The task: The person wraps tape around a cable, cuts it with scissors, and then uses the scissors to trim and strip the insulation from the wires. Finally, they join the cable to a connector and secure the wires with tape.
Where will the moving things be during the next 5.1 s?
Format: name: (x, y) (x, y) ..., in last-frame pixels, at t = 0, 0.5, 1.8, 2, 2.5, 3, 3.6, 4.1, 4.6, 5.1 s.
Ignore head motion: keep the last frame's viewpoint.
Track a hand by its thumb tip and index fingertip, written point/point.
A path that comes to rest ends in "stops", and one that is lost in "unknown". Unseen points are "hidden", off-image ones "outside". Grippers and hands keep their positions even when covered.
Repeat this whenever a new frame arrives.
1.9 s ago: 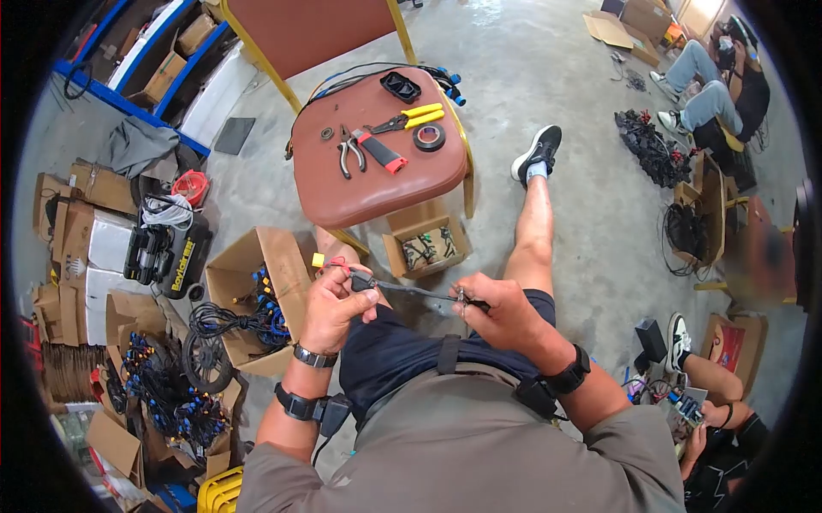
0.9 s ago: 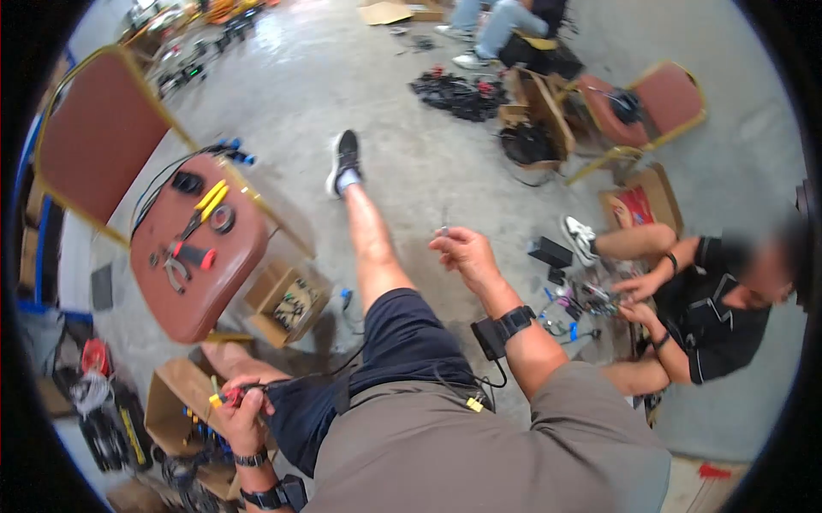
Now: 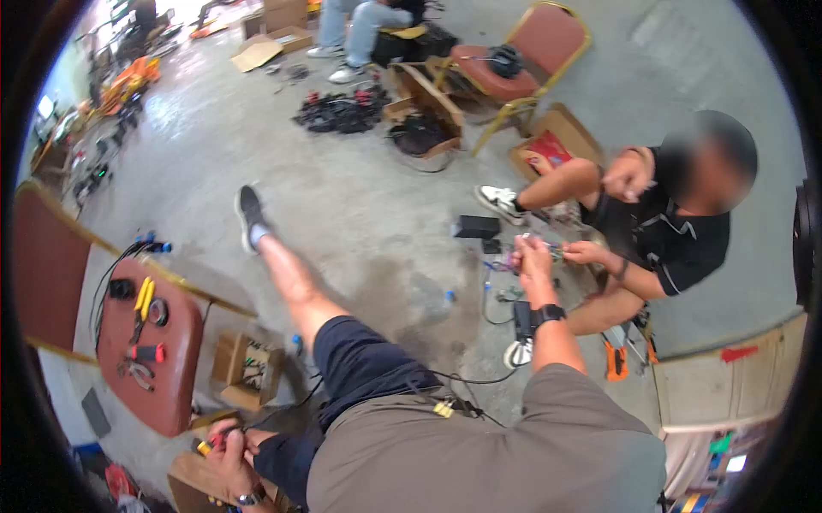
black cable with yellow connector: (234, 432) (214, 443) (212, 437) (218, 433) (226, 437) (245, 424) (227, 432) (215, 445) (222, 433) (193, 442)
small silver scissors: (527, 239) hidden (226, 433) (231, 427) (251, 434) (276, 424) (259, 427) (237, 434) (239, 428) (223, 404)
yellow-handled wire stripper: (141, 308) (141, 308) (152, 308) (146, 304) (313, 242) (540, 260) (561, 201) stops
left hand: (235, 429)/(232, 421) (217, 430)/(224, 422) (217, 427)/(222, 435) (221, 423)/(227, 423) (234, 427)/(233, 425) (256, 414)/(258, 417) (235, 420)/(238, 422) (213, 433)/(217, 439) (225, 426)/(231, 424) (173, 442)/(175, 432)
right hand: (517, 236)/(521, 239) (268, 369)/(256, 346) (148, 293)/(137, 293) (145, 295)/(143, 287) (320, 252)/(322, 258) (546, 266)/(542, 270) (477, 239)/(472, 240) (244, 429)/(237, 426) (249, 435)/(240, 431) (235, 419)/(230, 417)

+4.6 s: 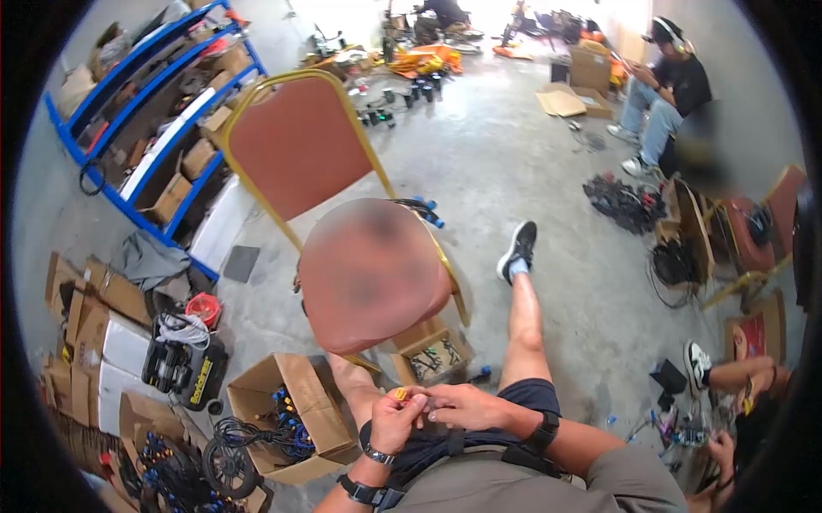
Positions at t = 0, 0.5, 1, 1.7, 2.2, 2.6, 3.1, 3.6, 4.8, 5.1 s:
black cable with yellow connector: (408, 396) (376, 383) (378, 387) (373, 386) (371, 383) (397, 366) (436, 381) (443, 388) (456, 378) (451, 370)
small silver scissors: (429, 404) (431, 378) (433, 374) (427, 391) (424, 389) (433, 385) (471, 346) (477, 352) (492, 335) (491, 334)
left hand: (419, 394)/(424, 396) (365, 372)/(372, 366) (388, 390)/(391, 376) (362, 387)/(370, 374) (393, 394)/(399, 388) (387, 386)/(394, 378) (418, 395)/(426, 389) (423, 399)/(431, 394) (455, 409)/(447, 408) (448, 397)/(441, 395)
right hand: (433, 414)/(424, 405) (430, 396)/(425, 390) (429, 393)/(425, 382) (425, 409)/(419, 399) (424, 408)/(417, 395) (437, 409)/(431, 389) (458, 375)/(456, 347) (465, 378)/(457, 356) (472, 354)/(480, 346) (469, 352)/(477, 346)

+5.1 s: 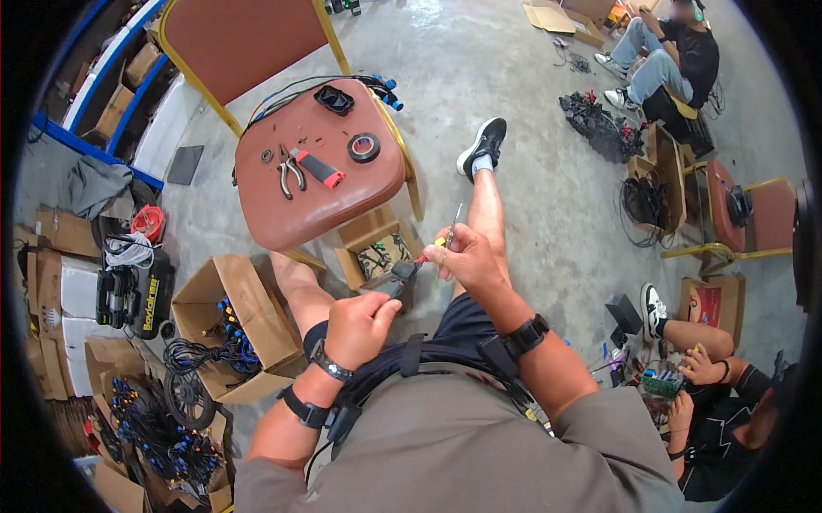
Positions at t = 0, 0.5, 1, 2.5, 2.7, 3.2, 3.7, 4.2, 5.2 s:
black cable with yellow connector: (403, 271) (389, 268) (400, 282) (360, 273) (342, 279) (336, 281) (348, 278) (382, 253) (432, 280)
small silver scissors: (453, 230) (437, 259) (432, 259) (441, 310) (481, 272) (587, 186) (560, 208) (472, 282) (502, 224)
left hand: (399, 304)/(390, 301) (362, 294)/(378, 311) (378, 317)/(382, 330) (373, 300)/(376, 297) (364, 305)/(363, 300) (351, 307)/(352, 303) (361, 302)/(363, 297) (380, 285)/(388, 285) (405, 302)/(410, 303)
right hand: (426, 249)/(436, 242) (408, 283)/(410, 243) (402, 291)/(406, 256) (435, 333)/(437, 309) (470, 288)/(496, 234) (555, 200)/(612, 146) (529, 230)/(570, 167) (459, 300)/(465, 273) (475, 249)/(479, 219)

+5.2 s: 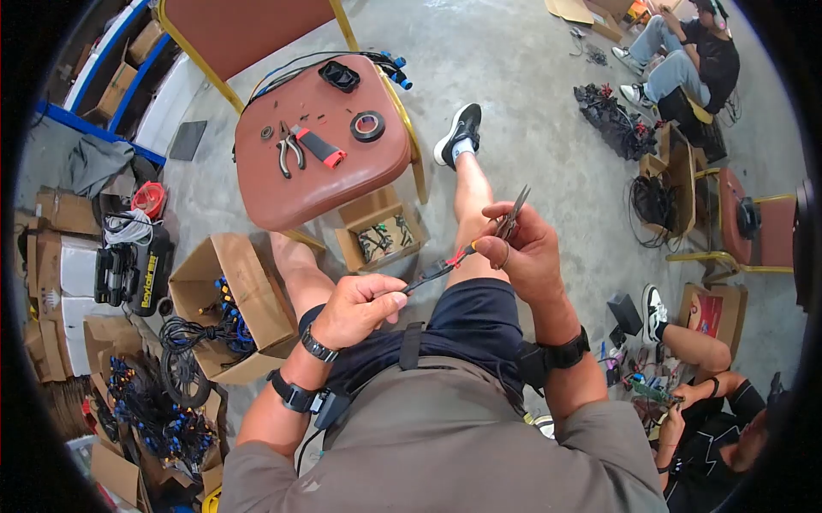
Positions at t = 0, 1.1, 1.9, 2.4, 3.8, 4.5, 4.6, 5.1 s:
black cable with yellow connector: (432, 273) (418, 282) (390, 271) (370, 278) (365, 304) (371, 308) stops
small silver scissors: (511, 218) (491, 252) (446, 263) (418, 285) (383, 323) (389, 325) (390, 323) (396, 327)
left hand: (402, 295)/(408, 295) (389, 295)/(384, 285) (370, 298)/(365, 292) (374, 285)/(371, 257) (376, 321)/(372, 282) (382, 328)/(379, 287) (383, 328)/(379, 288) (389, 328)/(385, 291)
right hand: (480, 243)/(486, 210) (471, 268)/(470, 253) (430, 280)/(429, 266) (403, 309)/(400, 288) (381, 348)/(389, 347) (384, 347)/(393, 349) (385, 346)/(394, 348) (392, 349)/(403, 349)

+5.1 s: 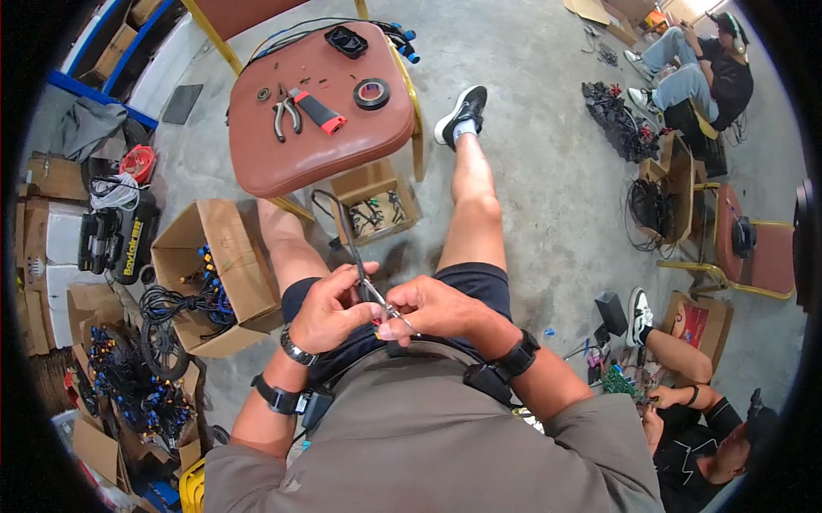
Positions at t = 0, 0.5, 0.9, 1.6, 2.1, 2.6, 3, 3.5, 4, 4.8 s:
black cable with yellow connector: (365, 289) (366, 286) (370, 290) (371, 293) (361, 286) (344, 295) (344, 302) (349, 327) (335, 316) (347, 313)
small silver scissors: (388, 308) (390, 305) (394, 303) (392, 306) (395, 300) (385, 301) (374, 321) (383, 352) (376, 346) (383, 345)
left hand: (379, 308)/(378, 268) (380, 307)/(376, 268) (386, 310)/(375, 274) (383, 311)/(377, 285) (379, 303)/(372, 277) (362, 298)/(350, 288) (364, 308)/(364, 303) (368, 342)/(365, 344) (354, 331)/(351, 332) (366, 330)/(363, 329)
right hand: (382, 332)/(393, 333) (385, 329)/(393, 330) (389, 321)/(397, 329) (387, 323)/(397, 334) (389, 328)/(396, 328) (387, 335)/(400, 309) (382, 349)/(390, 322) (400, 380)/(381, 358) (637, 506)/(602, 500) outside

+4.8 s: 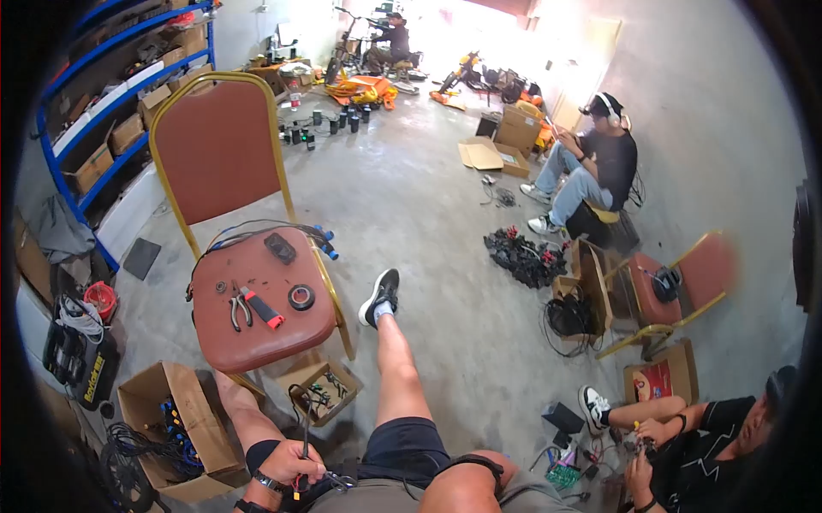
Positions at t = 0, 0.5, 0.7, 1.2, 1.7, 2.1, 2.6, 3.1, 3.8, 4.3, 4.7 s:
black cable with yellow connector: (303, 458) (306, 405) (304, 441) (302, 445) (302, 443) (302, 438) (294, 435) (280, 432) (290, 425) stops
small silver scissors: (335, 480) (335, 471) (336, 467) (337, 458) (341, 452) (336, 441) (335, 433) (297, 423) (308, 420) stops
left hand: (320, 470)/(318, 469) (317, 457)/(315, 454) (320, 451)/(315, 452) (319, 449)/(313, 454) (318, 447)/(316, 446) (320, 438)/(322, 436) (302, 442)/(302, 421) (295, 435)/(289, 426) (305, 425)/(297, 419) stops
right hand: outside (365, 504)/(359, 493) (354, 439)/(355, 441) (595, 347)/(571, 327) (355, 442)/(347, 450) (353, 454)/(333, 443) (338, 457)/(327, 439) (320, 436)/(308, 420) (330, 431)/(322, 415) stops

